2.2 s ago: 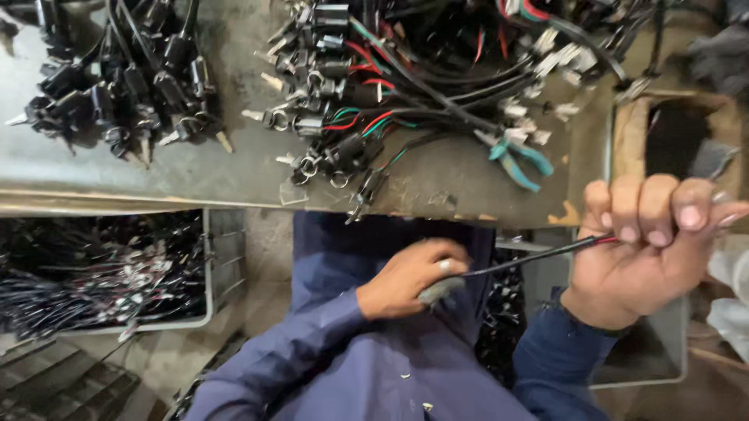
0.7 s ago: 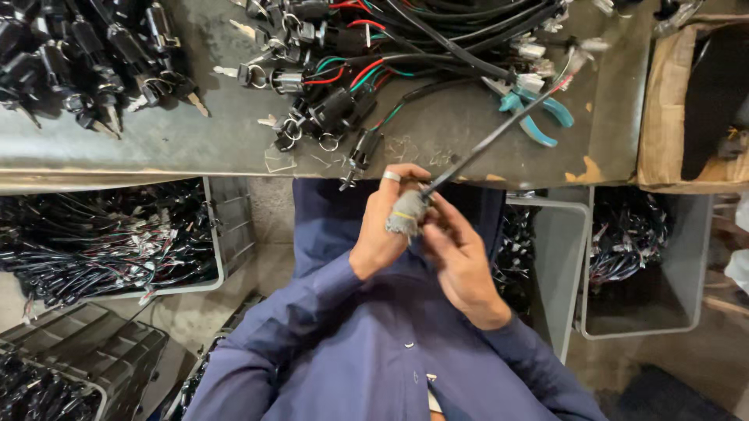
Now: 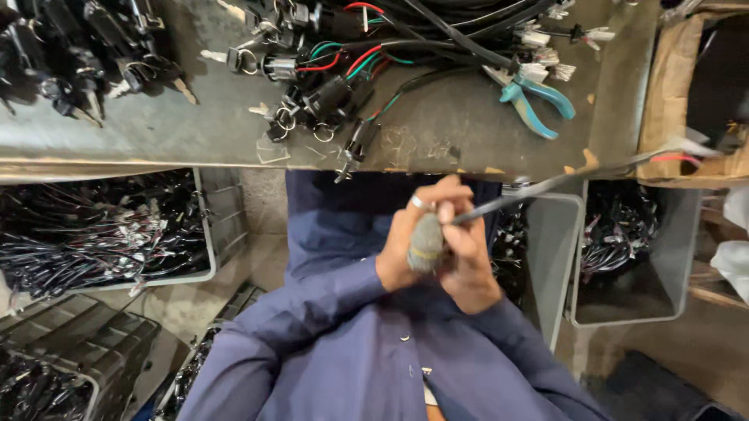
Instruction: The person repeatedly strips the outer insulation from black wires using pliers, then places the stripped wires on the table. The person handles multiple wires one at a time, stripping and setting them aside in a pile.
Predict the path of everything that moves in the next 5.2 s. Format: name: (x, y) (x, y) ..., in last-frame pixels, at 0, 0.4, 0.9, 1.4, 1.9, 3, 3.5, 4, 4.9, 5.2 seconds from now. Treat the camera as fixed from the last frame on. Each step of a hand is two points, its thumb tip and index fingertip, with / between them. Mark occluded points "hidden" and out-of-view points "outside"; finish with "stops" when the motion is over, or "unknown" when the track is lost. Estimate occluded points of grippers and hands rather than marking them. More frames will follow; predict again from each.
teal-handled pliers: (523, 96) (526, 112) (455, 218) (459, 213) (448, 224) (434, 214) (469, 119) (528, 96) stops
ignition switch with black cable: (521, 195) (469, 109) (480, 178) (444, 130) (451, 137) (449, 134) hidden hidden hidden hidden
ignition switch with black cable: (451, 33) (451, 33) (451, 33) (451, 33) (451, 33) (451, 33) (451, 33) (489, 114) (539, 219) (522, 212)
left hand: (457, 225)/(461, 186) (421, 173)/(418, 151) (424, 204)/(436, 182) (413, 225)/(417, 189) (415, 216)/(409, 204) (403, 231)/(400, 195) outside unknown
right hand: (452, 244)/(449, 223) (519, 131)/(561, 118) (462, 245)/(455, 202) (473, 231)/(456, 188) (468, 240)/(449, 210) (430, 228)/(430, 211) (477, 164)/(489, 123) (458, 182)/(449, 151) outside/(722, 188) (627, 200)/(575, 203)

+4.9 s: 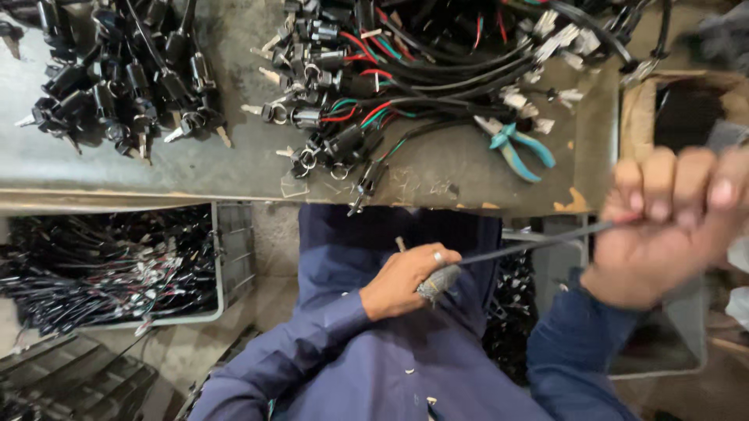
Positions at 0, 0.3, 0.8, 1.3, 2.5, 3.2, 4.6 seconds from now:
teal-handled pliers: (510, 141) (510, 141) (510, 141) (510, 141) (510, 141) (510, 141) (516, 181)
ignition switch with black cable: (527, 247) (511, 240) (500, 211) (507, 200) (489, 233) (495, 235) (439, 157)
left hand: (453, 273)/(460, 256) (432, 263)/(439, 248) (433, 231)/(432, 231) (445, 227)/(440, 225) (433, 258)/(446, 223) (437, 250)/(443, 222) (407, 205)/(406, 196)
right hand: (728, 195)/(670, 212) (593, 222)/(551, 226) (545, 201)/(517, 199) (610, 167)/(577, 159) (453, 244)/(458, 233) (449, 239)/(467, 195) (500, 200)/(519, 194)

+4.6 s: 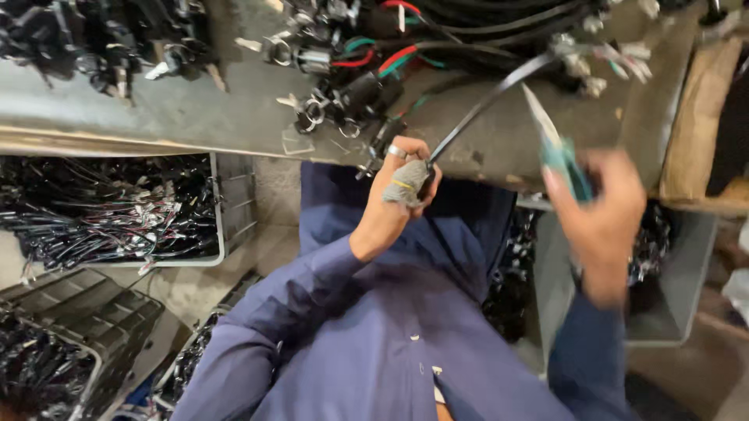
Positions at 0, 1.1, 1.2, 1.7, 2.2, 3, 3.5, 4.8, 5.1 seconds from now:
teal-handled pliers: (559, 156) (468, 209) (471, 212) (461, 213) (452, 222) (504, 155) (548, 101) stops
ignition switch with black cable: (424, 47) (424, 47) (424, 47) (424, 47) (424, 47) (427, 52) (532, 185) (529, 153) (522, 164)
left hand: (428, 172)/(427, 162) (432, 209)/(430, 183) (433, 209)/(429, 191) (413, 212)/(412, 186) (400, 217)/(404, 181) (375, 89)/(387, 53) (468, 245)/(466, 224) (434, 215)/(447, 169) (424, 213)/(433, 175)
right hand: (534, 175)/(558, 169) (484, 226)/(473, 193) (486, 228)/(475, 195) (469, 230)/(463, 204) (448, 239)/(451, 217) (517, 169)/(528, 132) (744, 84)/(675, 117) (586, 129)/(572, 113) (646, 133)/(634, 111)

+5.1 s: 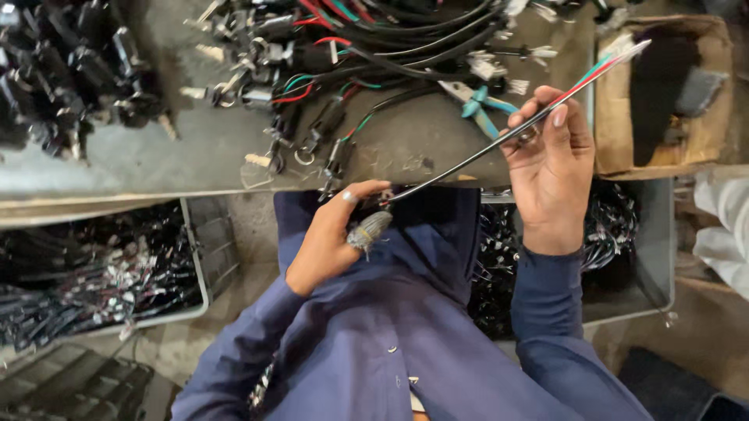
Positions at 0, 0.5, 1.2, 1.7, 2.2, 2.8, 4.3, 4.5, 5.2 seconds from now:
teal-handled pliers: (479, 105) (479, 105) (470, 114) (444, 133) (457, 125) (460, 117) stops
ignition switch with black cable: (468, 161) (404, 73) hidden hidden hidden hidden hidden hidden hidden
ignition switch with black cable: (377, 108) (377, 108) (377, 108) (377, 108) (406, 91) (472, 190) (488, 189) (459, 146) (490, 174)
left hand: (386, 221)/(387, 185) (317, 174)/(329, 133) outside (318, 62)/(326, 33) (371, 159)/(376, 126) (440, 254)/(438, 226) (412, 224)/(410, 194) (403, 199)/(403, 183) (429, 223)/(436, 196)
right hand: (562, 117)/(548, 99) (502, 121)/(506, 94) (473, 135)/(487, 105) (447, 151)/(453, 124) (461, 156)/(453, 134) (629, 115)/(575, 134) (422, 205)/(420, 201) (427, 225)/(410, 203) (424, 231)/(419, 212)

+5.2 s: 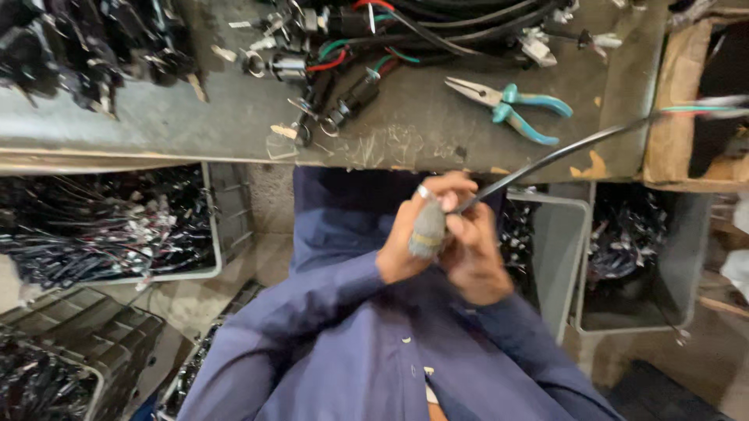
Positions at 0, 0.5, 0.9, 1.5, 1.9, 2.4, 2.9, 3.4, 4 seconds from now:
teal-handled pliers: (510, 105) (527, 139) (463, 220) (460, 210) (459, 213) (459, 216) (454, 210) (451, 208) (440, 218)
ignition switch with black cable: (527, 170) (488, 122) (499, 190) (456, 118) (456, 118) (453, 112) (457, 115) stops
left hand: (456, 215)/(466, 187) (431, 179)/(439, 156) (433, 226)/(447, 191) (422, 211)/(423, 184) (422, 210)/(420, 204) (419, 207)/(418, 196) (420, 211)/(414, 200) (413, 207)/(405, 192) (393, 208)/(389, 180)
right hand: (450, 223)/(446, 203) (499, 160)/(527, 143) (464, 232)/(463, 202) (469, 229)/(461, 193) (469, 234)/(454, 199) (463, 229)/(452, 200) (468, 227)/(452, 197) (463, 219)/(454, 198) (441, 233)/(442, 206)

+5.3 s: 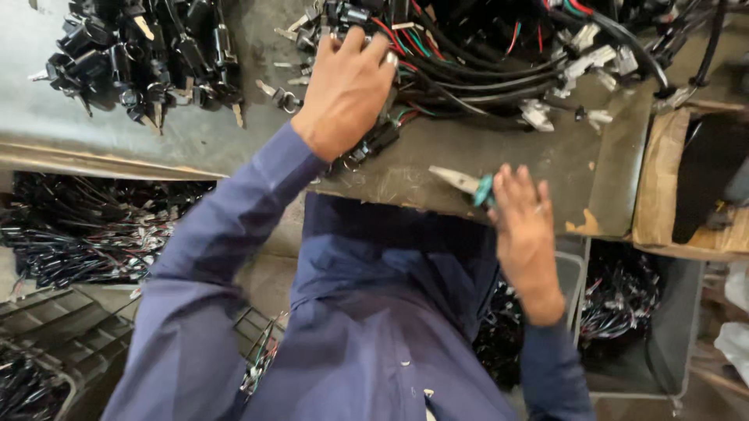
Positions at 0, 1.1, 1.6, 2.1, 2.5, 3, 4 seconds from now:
teal-handled pliers: (482, 189) (512, 137) stops
ignition switch with black cable: (427, 80) (563, 211) (545, 232) (517, 230) (510, 237) (505, 232) (502, 237)
left hand: (379, 77)/(387, 58) (492, 257)/(510, 236) (468, 255)/(472, 246) (433, 241)/(444, 208) (436, 253)/(452, 218) (444, 254)/(450, 223) (459, 259)/(463, 232)
right hand: (492, 204)/(496, 171) (713, 157)/(666, 158) (605, 223)/(573, 234) (480, 238)/(483, 224) (460, 232)/(468, 227) (459, 229)/(461, 227) (451, 268)/(449, 248)

